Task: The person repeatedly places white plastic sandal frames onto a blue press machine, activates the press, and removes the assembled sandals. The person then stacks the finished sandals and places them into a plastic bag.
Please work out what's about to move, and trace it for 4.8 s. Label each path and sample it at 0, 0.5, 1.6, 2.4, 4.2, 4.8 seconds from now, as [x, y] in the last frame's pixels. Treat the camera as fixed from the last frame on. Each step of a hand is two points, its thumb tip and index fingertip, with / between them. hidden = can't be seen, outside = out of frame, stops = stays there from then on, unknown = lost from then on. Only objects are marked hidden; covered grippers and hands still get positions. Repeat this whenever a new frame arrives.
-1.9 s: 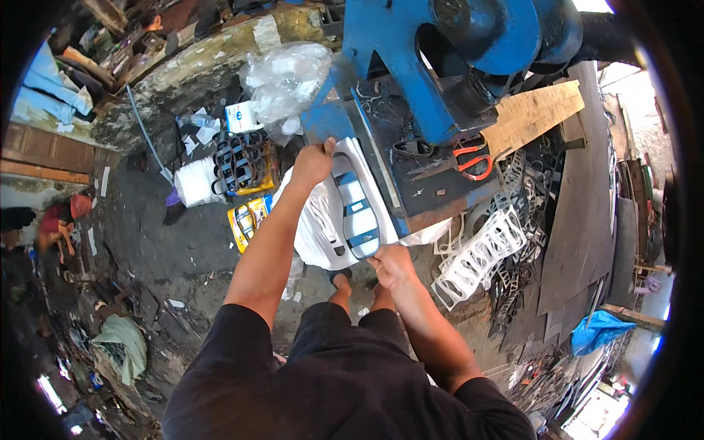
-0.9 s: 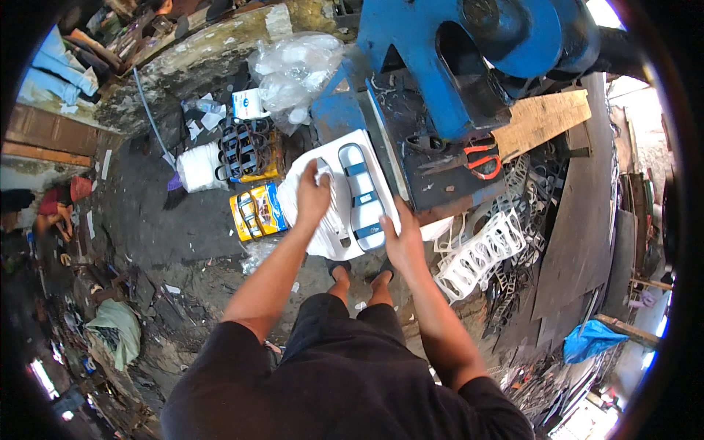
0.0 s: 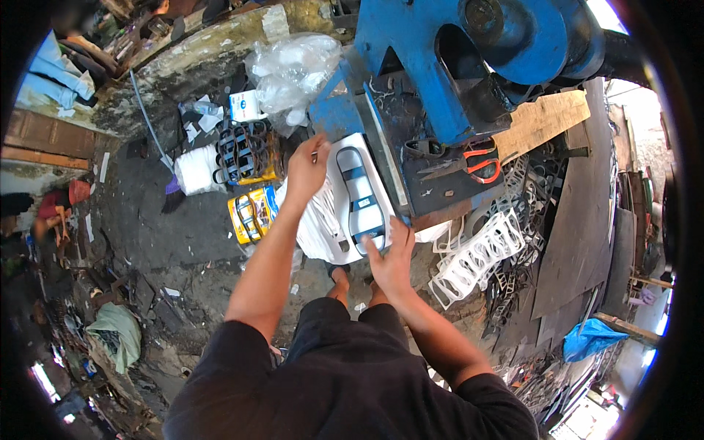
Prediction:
white foam sheet stack: [333, 207] [330, 206] [330, 197] [334, 206] [344, 198] [350, 158]
sole-shaped metal cutting die: [360, 200] [357, 199] [356, 199] [356, 198] [359, 178] hidden
left hand: [326, 149]/[319, 140] [330, 153]/[336, 144] [327, 197]/[329, 199] [335, 148]/[336, 143] [361, 131]/[367, 140] [364, 101]/[393, 111]
right hand: [364, 239]/[391, 212] [367, 257]/[388, 219] [388, 252]/[404, 224] [369, 255]/[387, 218] [420, 214]/[413, 216] [439, 198]/[436, 191]

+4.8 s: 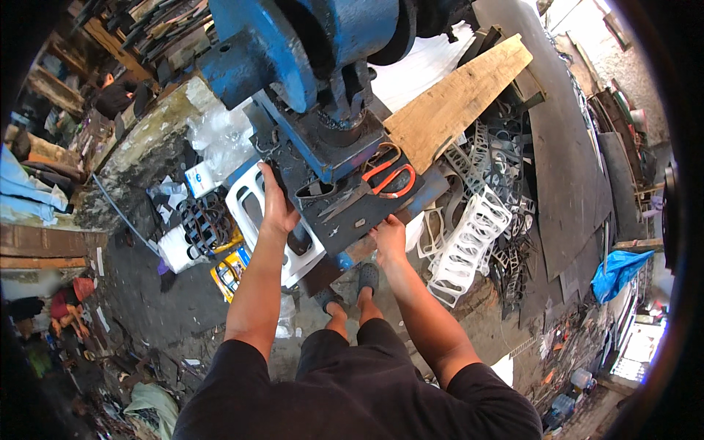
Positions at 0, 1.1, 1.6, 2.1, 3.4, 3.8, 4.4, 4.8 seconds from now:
white foam sheet stack: [264, 220] [289, 263] [289, 263] [289, 263] [286, 273] [346, 270] [486, 230] [553, 235]
sole-shaped metal cutting die: hidden hidden hidden hidden [293, 298] [263, 327] hidden hidden
stack of white foam insoles: hidden hidden hidden hidden hidden [287, 317] [355, 324] [454, 291]
left hand: [261, 163]/[298, 156] [552, 205]/[539, 194] unknown
right hand: [379, 219]/[373, 213] [553, 229]/[575, 227] unknown

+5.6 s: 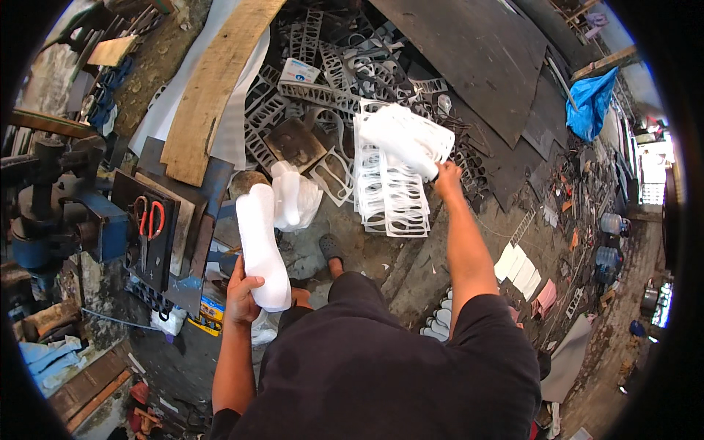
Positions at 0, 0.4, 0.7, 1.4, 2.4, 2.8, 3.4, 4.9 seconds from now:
white foam sheet stack: [398, 159] [407, 190] stops
sole-shaped metal cutting die: hidden [268, 229] [274, 234] [221, 241] [186, 124] [190, 145] hidden hidden
stack of white foam insoles: [264, 247] [282, 230] [264, 217] [219, 218] [294, 157] [290, 192] [297, 196] [308, 198]
left hand: [260, 282]/[258, 250] [286, 269]/[266, 237] [292, 270]/[259, 243] [249, 245]/[208, 232] [199, 106]/[163, 118] [223, 106]/[201, 103] [297, 206]/[284, 205] [296, 207]/[296, 204]
right hand: [438, 176]/[434, 159] [283, 201]/[296, 182] [258, 225]/[271, 185] [223, 234]/[211, 209] [298, 142]/[306, 127] [291, 177]/[294, 166] [295, 202]/[307, 200] [302, 197]/[310, 190]

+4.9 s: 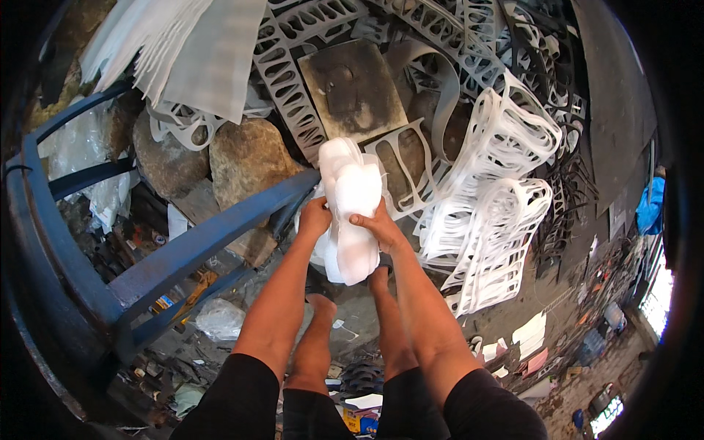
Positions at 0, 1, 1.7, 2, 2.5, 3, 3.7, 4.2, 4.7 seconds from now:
stack of white foam insoles: [359, 214] [384, 241] [332, 236] [336, 225] [333, 223] [329, 213] [316, 228] [338, 222] [318, 227]
stack of white foam insoles: [339, 187] [356, 234] [315, 271] [311, 267] [310, 248] [309, 234] [301, 248] [319, 238] [295, 254]
clear plastic bag: [319, 231] [322, 234] [333, 215] [335, 214] [326, 223] [320, 219] [307, 238] [320, 239] [307, 239]
left hand: [329, 209]/[329, 200] [313, 210]/[310, 209] [300, 209]/[292, 207] [312, 228]/[307, 218] [301, 260]/[293, 263] [287, 259]/[281, 255] [279, 270]/[270, 261] [338, 249]/[340, 214] [270, 282]/[261, 278]
right hand: [350, 219]/[365, 190] [372, 242]/[382, 211] [320, 238]/[359, 219] [321, 225]/[365, 212] [330, 206]/[375, 202] [301, 229]/[350, 225] [324, 245]/[360, 229] [363, 221]/[374, 223] [332, 200]/[338, 177]

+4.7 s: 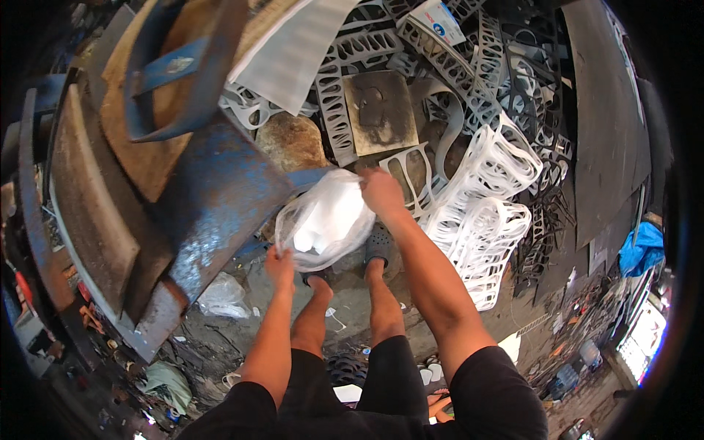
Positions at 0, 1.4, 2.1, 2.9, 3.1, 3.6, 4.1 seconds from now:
stack of white foam insoles: [330, 218] [153, 300] [152, 278] stops
clear plastic bag: [326, 220] [148, 305] [151, 280] stops
left hand: [292, 248]/[282, 245] [90, 323]/[88, 319] [204, 325]/[204, 325] [165, 327]/[166, 324] [148, 311]/[151, 308] [121, 255]/[121, 252] [128, 244]/[115, 237]
right hand: [359, 184]/[365, 169] [137, 347]/[139, 340] [189, 294]/[194, 289] [115, 241]/[120, 238] [99, 203]/[104, 201] [110, 142]/[116, 139] [148, 162]/[149, 149]

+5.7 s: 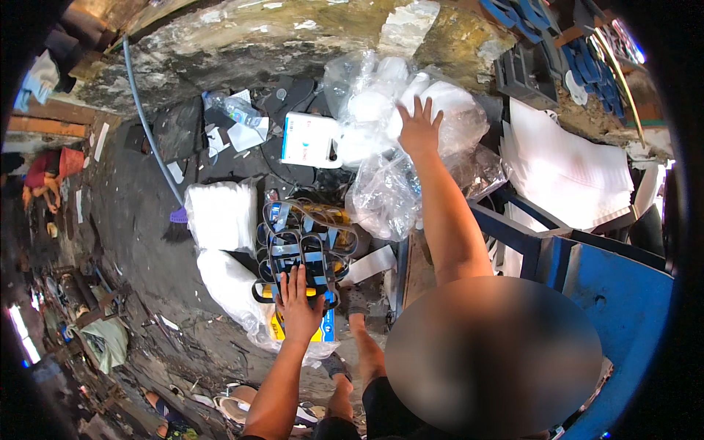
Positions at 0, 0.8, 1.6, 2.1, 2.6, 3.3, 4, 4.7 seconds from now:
clear bag of white insoles: [383, 181] [383, 181] [366, 191] [381, 181] [376, 176] [408, 145] stops
crumpled clear plastic bag: [317, 353] [317, 353] [317, 353] [317, 353] [317, 353] [317, 353] [317, 353] [306, 375]
right hand: [408, 127]/[406, 108] [448, 146]/[470, 138] [386, 190]/[383, 175] [414, 165]/[424, 142] [381, 186]/[396, 162] [369, 355]/[377, 343] [354, 359]/[357, 347] [329, 401]/[327, 391]

